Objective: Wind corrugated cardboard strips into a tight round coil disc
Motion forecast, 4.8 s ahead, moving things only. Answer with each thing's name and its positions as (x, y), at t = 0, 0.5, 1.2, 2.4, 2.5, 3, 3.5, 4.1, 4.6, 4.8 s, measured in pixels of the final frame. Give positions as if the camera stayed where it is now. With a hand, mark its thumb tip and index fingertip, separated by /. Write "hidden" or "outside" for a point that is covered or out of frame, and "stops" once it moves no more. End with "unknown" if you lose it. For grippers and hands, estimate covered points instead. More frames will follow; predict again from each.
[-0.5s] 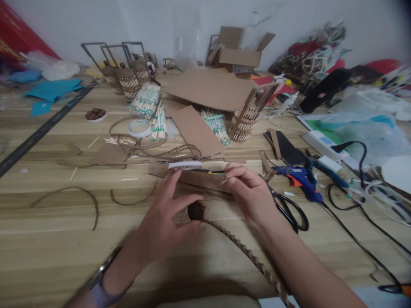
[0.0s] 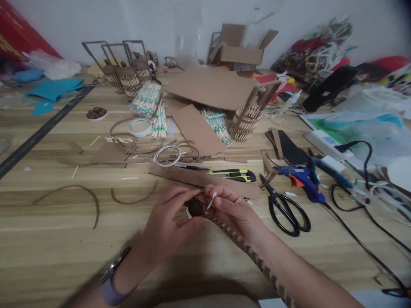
small white tape piece: (211, 200) (209, 204) (207, 200) (203, 206) (203, 205) (203, 205) hidden hidden hidden hidden
left hand: (204, 213)/(202, 193) (205, 216)/(204, 200) (203, 215)/(204, 201) (200, 218)/(200, 212) (201, 218)/(200, 215) (201, 220)/(201, 221) (201, 219)/(195, 220) (203, 216)/(201, 201) (198, 210)/(194, 208) (199, 209)/(191, 206)
right hand: (215, 200)/(213, 197) (212, 205)/(210, 199) (206, 208)/(206, 199) (204, 205)/(203, 203) (204, 206)/(203, 202) (202, 211)/(199, 194) (203, 213)/(196, 204) (204, 209)/(197, 199) (201, 209)/(197, 198) (198, 214)/(193, 199)

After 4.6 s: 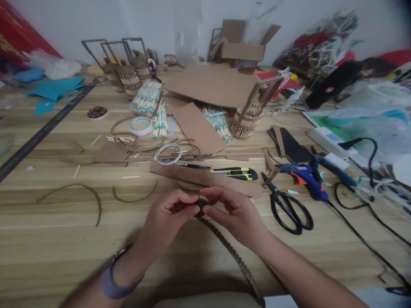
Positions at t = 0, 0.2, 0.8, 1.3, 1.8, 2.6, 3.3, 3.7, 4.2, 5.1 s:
corrugated cardboard strip coil: (200, 206) (200, 207) (205, 223) (196, 205) (197, 206) (198, 206) (197, 207) (196, 204) (197, 205) (205, 224)
small white tape piece: hidden hidden hidden (199, 197) (200, 198) (200, 197) (200, 199) (199, 196) (200, 197) (212, 185)
left hand: (200, 208)/(195, 206) (201, 207)/(192, 204) (208, 224)/(198, 205) (196, 204)/(193, 194) (198, 207)/(194, 195) (200, 206)/(194, 195) (199, 206)/(195, 197) (197, 205)/(194, 195) (198, 204)/(195, 196) (206, 219)/(199, 198)
right hand: (202, 207)/(198, 196) (199, 212)/(194, 197) (200, 238)/(191, 225) (203, 216)/(204, 208) (205, 203)/(206, 208) (206, 203)/(205, 209) (207, 203)/(205, 212) (210, 202)/(205, 209) (211, 203)/(205, 211) (223, 187)/(221, 193)

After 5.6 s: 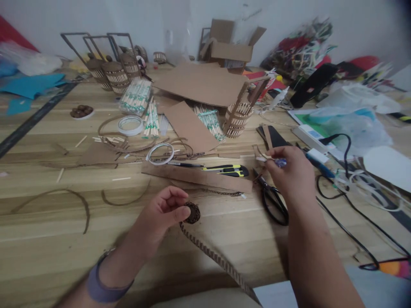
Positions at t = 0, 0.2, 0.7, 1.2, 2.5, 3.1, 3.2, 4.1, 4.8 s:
corrugated cardboard strip coil: (191, 213) (189, 208) (177, 193) (176, 191) (195, 221) (198, 217) (196, 215) (192, 214) (194, 204)
left hand: (195, 209)/(185, 198) (191, 206)/(181, 197) (180, 192)/(173, 186) (178, 190)/(171, 181) (193, 218)/(190, 203) (195, 216)/(187, 199) (194, 213)/(185, 198) (190, 211)/(180, 201) (189, 205)/(193, 203)
right hand: (268, 160)/(267, 157) (265, 156)/(261, 157) (196, 204)/(193, 201) (192, 226)/(188, 230) (202, 217)/(200, 216) (197, 210)/(202, 209) (196, 211)/(201, 211) (196, 210)/(195, 212) (199, 199)/(198, 193)

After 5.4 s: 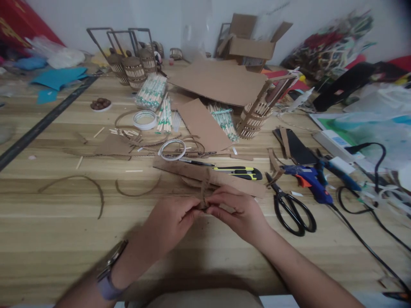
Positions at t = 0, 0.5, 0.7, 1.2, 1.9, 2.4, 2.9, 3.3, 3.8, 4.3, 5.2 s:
left hand: (196, 209)/(200, 218) (198, 203)/(204, 194) (196, 201)/(203, 199) (197, 206)/(205, 210) (198, 204)/(206, 204) (198, 206)/(203, 201) (201, 208)/(207, 213) (198, 209)/(205, 203) (202, 206)/(205, 205) (202, 204)/(203, 212) unknown
right hand: (206, 206)/(203, 206) (212, 198)/(213, 205) (210, 198)/(212, 205) (209, 204)/(203, 203) (209, 203)/(208, 204) (210, 203)/(205, 203) (209, 205)/(206, 205) (210, 204)/(207, 205) (211, 202)/(212, 208) (206, 206)/(210, 209) (209, 203)/(209, 209)

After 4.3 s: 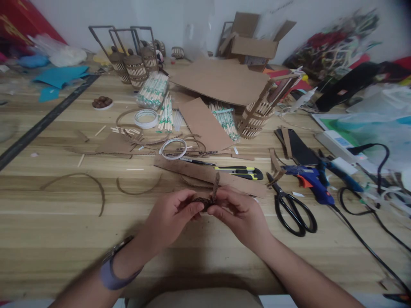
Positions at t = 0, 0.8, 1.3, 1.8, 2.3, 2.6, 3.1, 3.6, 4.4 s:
right hand: (207, 205)/(211, 208) (210, 202)/(210, 208) (208, 205)/(213, 217) (205, 209)/(215, 223) (208, 196)/(212, 210) (201, 205)/(215, 217) (202, 210)/(210, 204) (206, 215)/(209, 210) (204, 220)/(212, 215)

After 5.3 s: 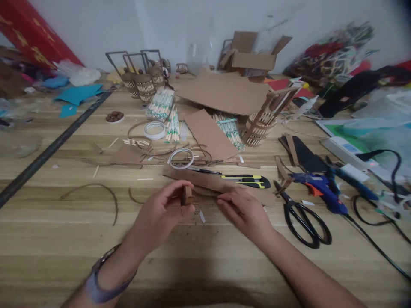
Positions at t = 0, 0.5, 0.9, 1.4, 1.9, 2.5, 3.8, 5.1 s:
corrugated cardboard strip coil: (186, 196) (184, 175) (187, 251) (168, 234) (195, 245) (198, 234) (201, 241) (210, 219)
thin white tape roll: (181, 158) (183, 156) (224, 202) (215, 209) (212, 210) (196, 198) (200, 203) (201, 191)
left hand: (193, 204)/(192, 186) (191, 185)/(193, 173) (190, 294)/(208, 239) (159, 273)/(182, 223) (200, 284)/(208, 237) (203, 252)/(205, 221) (206, 257)/(210, 228) (209, 229)/(218, 208)
right hand: (221, 200)/(218, 202) (221, 205)/(216, 204) (234, 200)/(223, 178) (228, 216)/(222, 216) (223, 206)/(220, 198) (233, 190)/(227, 183) (241, 192)/(242, 196) (230, 216)/(234, 197)

